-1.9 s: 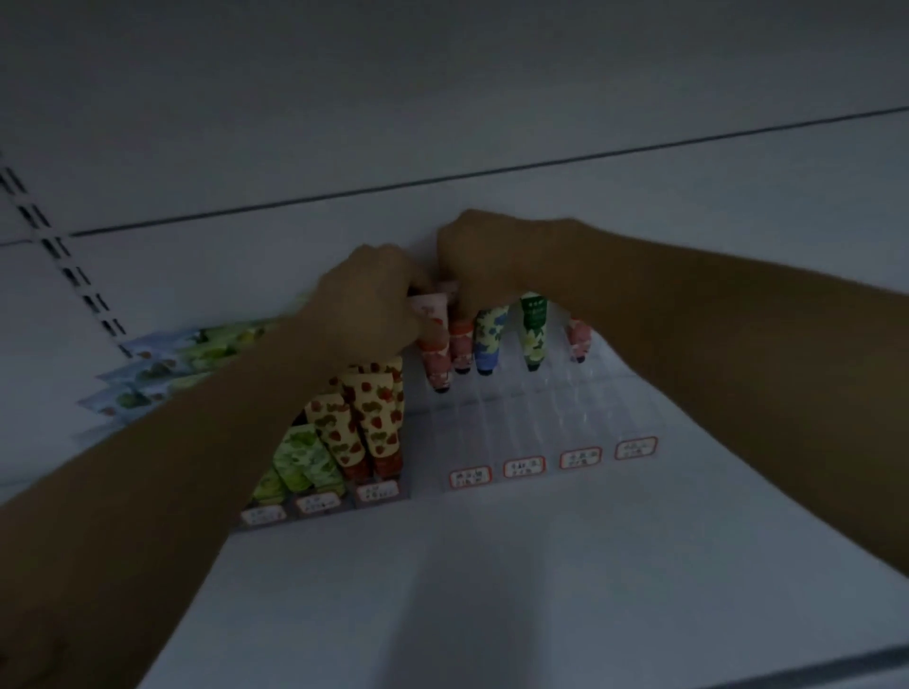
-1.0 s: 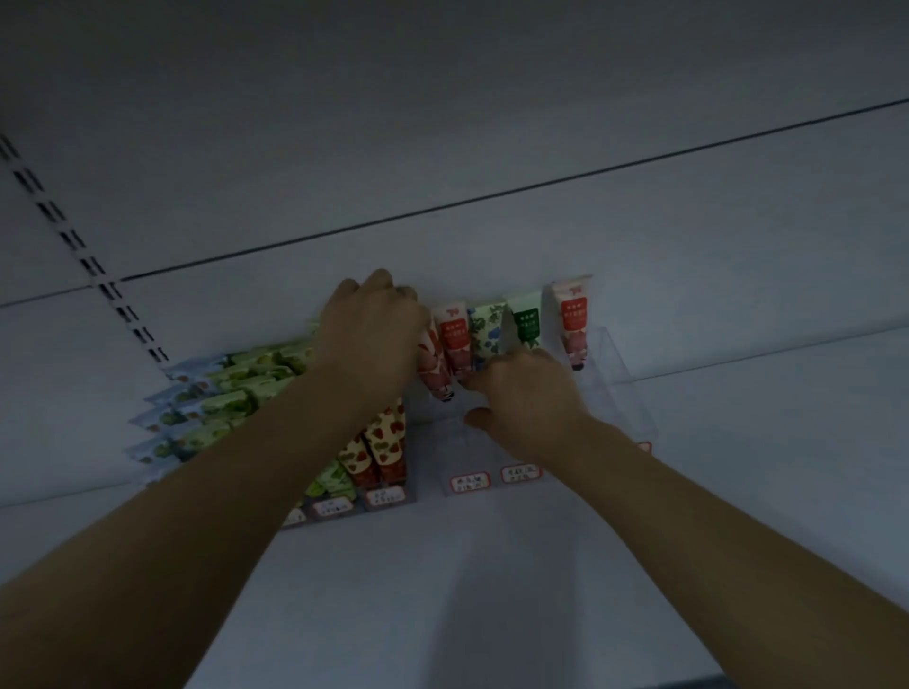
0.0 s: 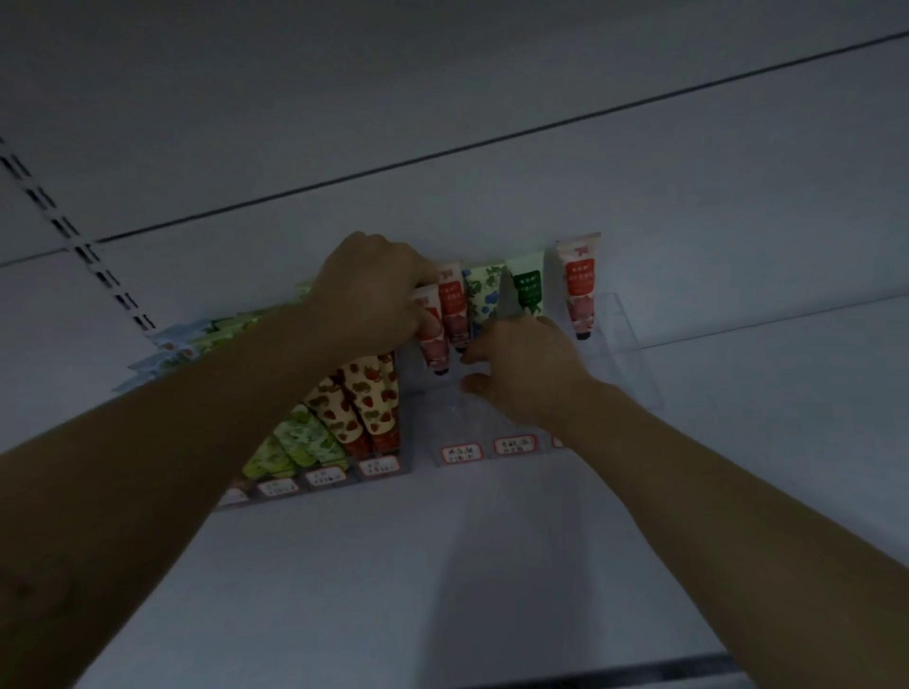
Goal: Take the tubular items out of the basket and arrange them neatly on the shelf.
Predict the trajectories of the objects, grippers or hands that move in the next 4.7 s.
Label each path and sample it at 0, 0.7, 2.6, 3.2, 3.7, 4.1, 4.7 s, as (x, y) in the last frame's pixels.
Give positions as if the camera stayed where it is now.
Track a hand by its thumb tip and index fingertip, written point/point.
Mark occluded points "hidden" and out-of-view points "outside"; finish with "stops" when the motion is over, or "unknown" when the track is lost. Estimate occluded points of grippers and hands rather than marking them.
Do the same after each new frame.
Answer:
pink hand cream tube: hidden hidden hidden outside outside (389, 421) (421, 341)
pink hand cream tube: hidden hidden hidden outside outside (547, 389) (457, 321)
left hand: (445, 321)/(434, 296) (423, 335)/(415, 267) outside outside (450, 620)/(462, 601) (402, 311)/(401, 329) (427, 297)/(421, 300)
right hand: (457, 372)/(458, 349) (479, 411)/(483, 335) outside outside outside (530, 369)/(528, 321) (462, 299)/(465, 298)

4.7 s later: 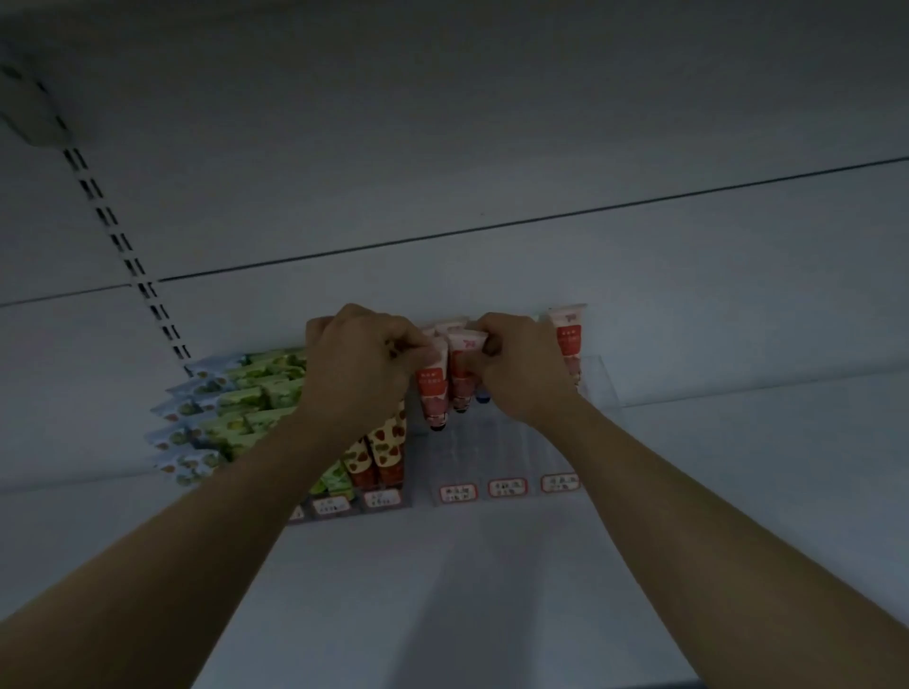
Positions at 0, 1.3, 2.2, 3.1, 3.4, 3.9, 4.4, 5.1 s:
pink hand cream tube: (433, 384) (436, 399) (439, 400) (438, 403) (438, 404) (433, 416) stops
pink hand cream tube: (463, 369) (459, 385) (462, 380) (461, 395) (461, 394) (463, 373) stops
left hand: (439, 347)/(434, 349) (431, 354)/(435, 355) (441, 348)/(426, 336) (425, 361)/(425, 366) (430, 361)/(432, 364) (401, 647)/(388, 591) outside outside
right hand: (468, 351)/(470, 351) (458, 351)/(471, 359) (468, 349)/(475, 356) (456, 352)/(459, 355) (454, 368)/(453, 361) (458, 650)/(479, 546) outside outside

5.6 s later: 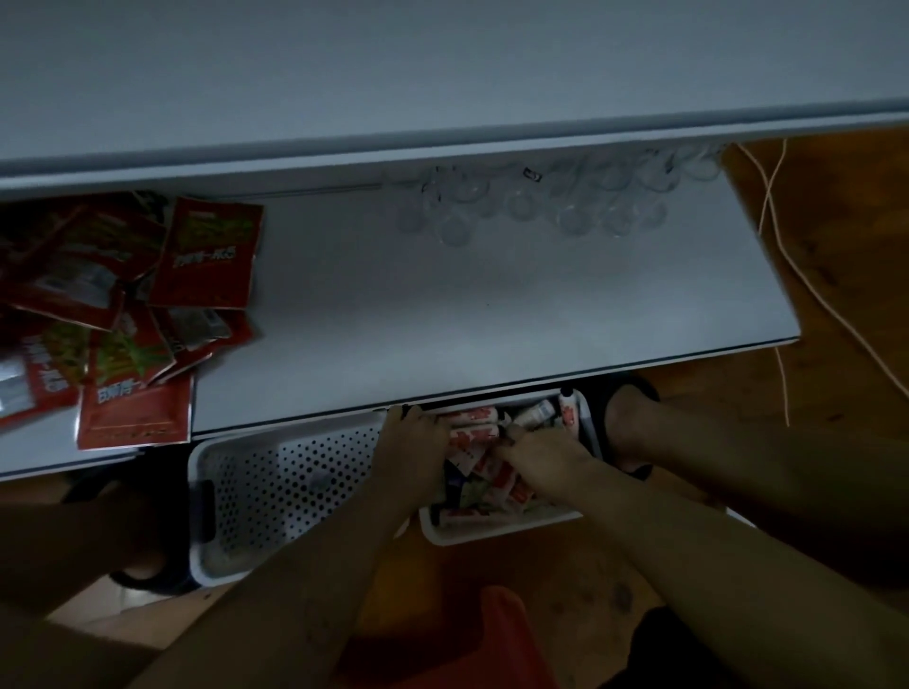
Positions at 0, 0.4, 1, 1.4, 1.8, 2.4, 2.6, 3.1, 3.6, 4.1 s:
pink hand cream tube: hidden (458, 433) (407, 202) outside outside outside outside outside outside outside
pink hand cream tube: hidden (477, 458) (492, 263) outside outside outside outside outside outside outside
left hand: (443, 485)/(431, 454) (458, 427)/(444, 429) (403, 154)/(319, 191) unknown
right hand: (525, 464)/(495, 443) (498, 465)/(506, 476) (465, 283)/(479, 264) outside outside outside outside outside outside outside

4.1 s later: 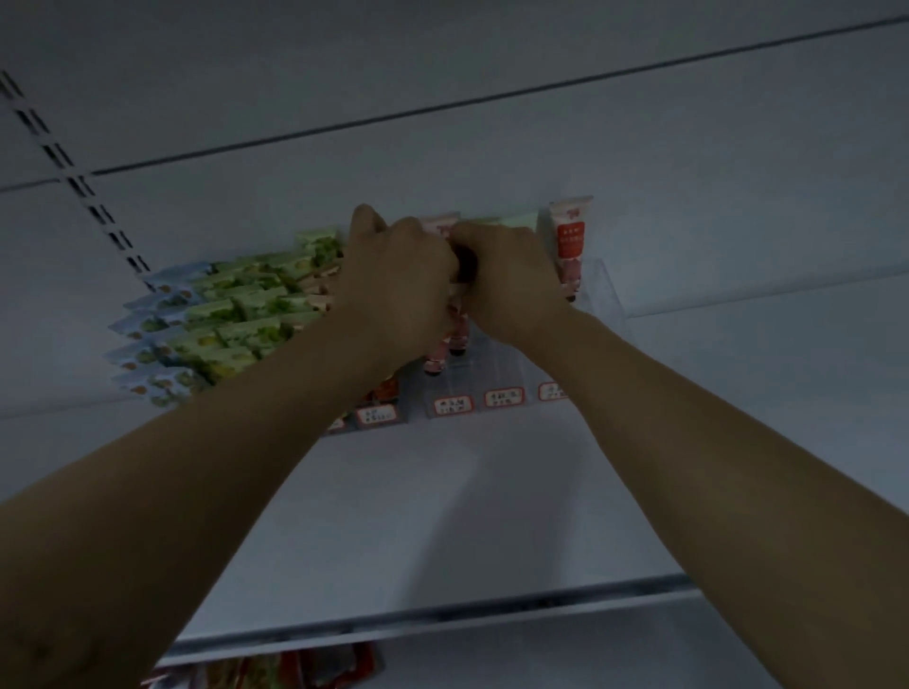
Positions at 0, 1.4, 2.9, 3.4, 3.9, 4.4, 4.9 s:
pink hand cream tube: (436, 349) (433, 319) (433, 319) (433, 319) (433, 319) hidden hidden
pink hand cream tube: (459, 324) (457, 300) (457, 300) (457, 300) (457, 300) hidden hidden
pink hand cream tube: hidden hidden hidden outside outside (409, 431) (428, 328)
pink hand cream tube: hidden hidden hidden outside outside (510, 394) (466, 309)
left hand: (450, 284)/(451, 275) (487, 659)/(471, 569) outside outside outside (401, 343)/(412, 333) (440, 283)/(436, 272)
right hand: (452, 269)/(444, 278) (520, 662)/(498, 531) outside outside outside (471, 350)/(473, 299) (456, 262)/(470, 278)

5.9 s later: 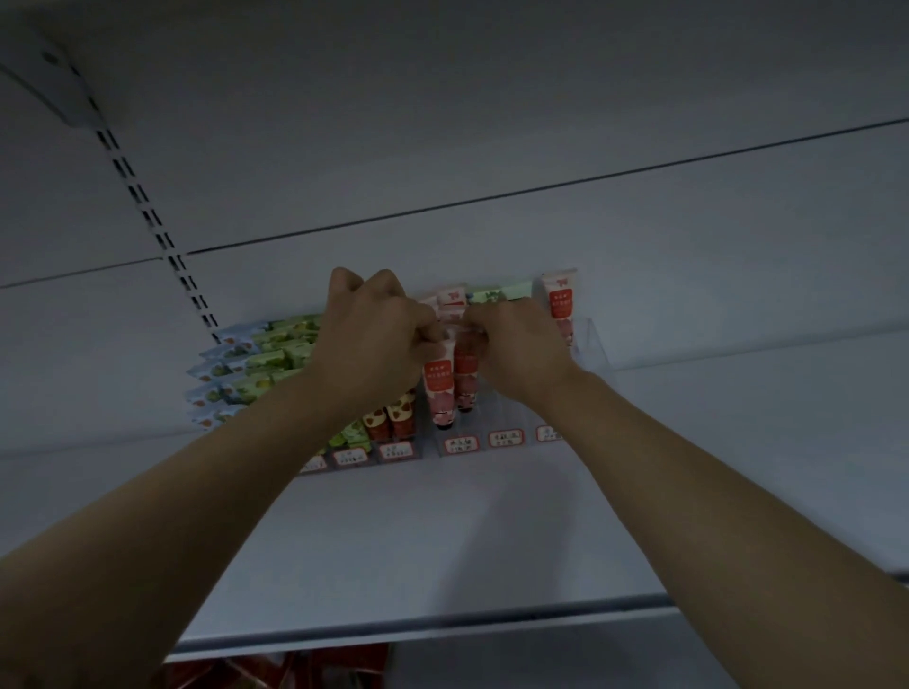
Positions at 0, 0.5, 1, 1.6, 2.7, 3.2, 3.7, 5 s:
pink hand cream tube: (440, 382) (440, 391) (440, 392) (440, 400) (443, 410) (439, 392) (442, 404) (422, 414)
pink hand cream tube: (466, 369) (468, 372) (468, 367) (465, 383) (466, 388) (464, 374) (464, 375) (452, 397)
left hand: (442, 346)/(440, 340) (427, 371)/(415, 367) (425, 343)/(441, 340) (446, 342)/(435, 355) (444, 341)/(449, 347) (409, 358)/(422, 359) (422, 362)/(424, 367) outside
right hand: (473, 326)/(465, 333) (461, 330)/(466, 331) (471, 336)/(469, 338) (465, 335)/(475, 351) (466, 342)/(466, 357) (467, 346)/(463, 349) (465, 351)/(459, 343) outside

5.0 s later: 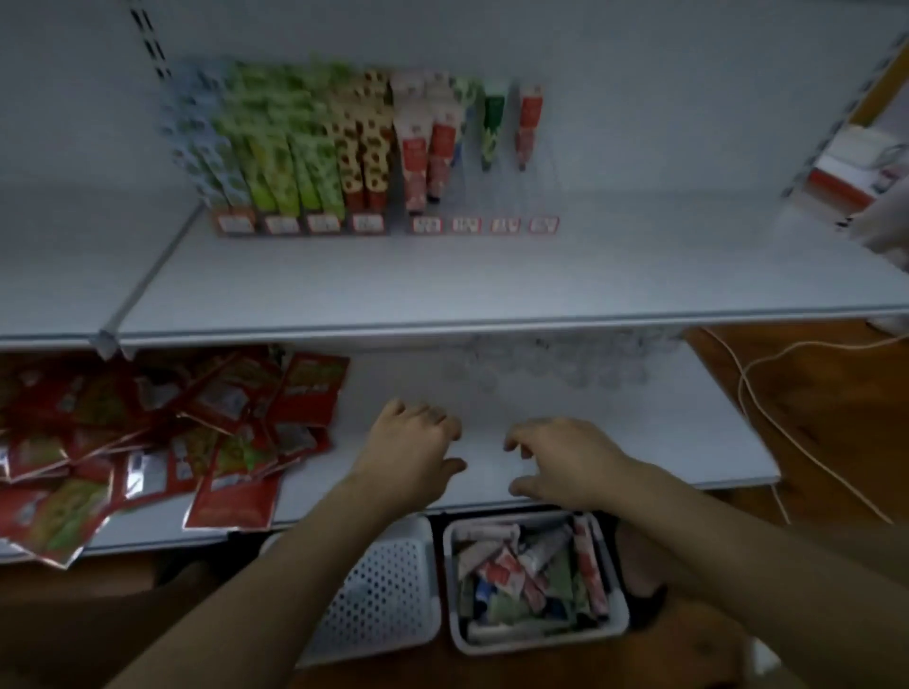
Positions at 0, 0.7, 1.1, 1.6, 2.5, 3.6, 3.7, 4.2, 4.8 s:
pink hand cream tube: hidden hidden hidden (496, 569) (476, 384) (448, 154) (449, 159) (448, 168) (443, 182)
pink hand cream tube: hidden hidden hidden (522, 568) (535, 385) (509, 118) (530, 109) (547, 113) (556, 108)
left hand: (471, 454)/(460, 422) (481, 582)/(488, 548) (467, 603)/(470, 580) (474, 577)/(474, 567) (486, 366)/(458, 372) (459, 125)/(455, 102) (460, 134)/(461, 116) (451, 145)/(452, 133) (444, 146)/(444, 132)
right hand: (502, 485)/(501, 440) (531, 588)/(540, 594) (530, 595)/(523, 549) (531, 594)/(545, 597) (521, 390)/(528, 390) (503, 99)/(515, 105) (524, 92)/(535, 99) (546, 105)/(554, 91) (555, 100)/(562, 92)

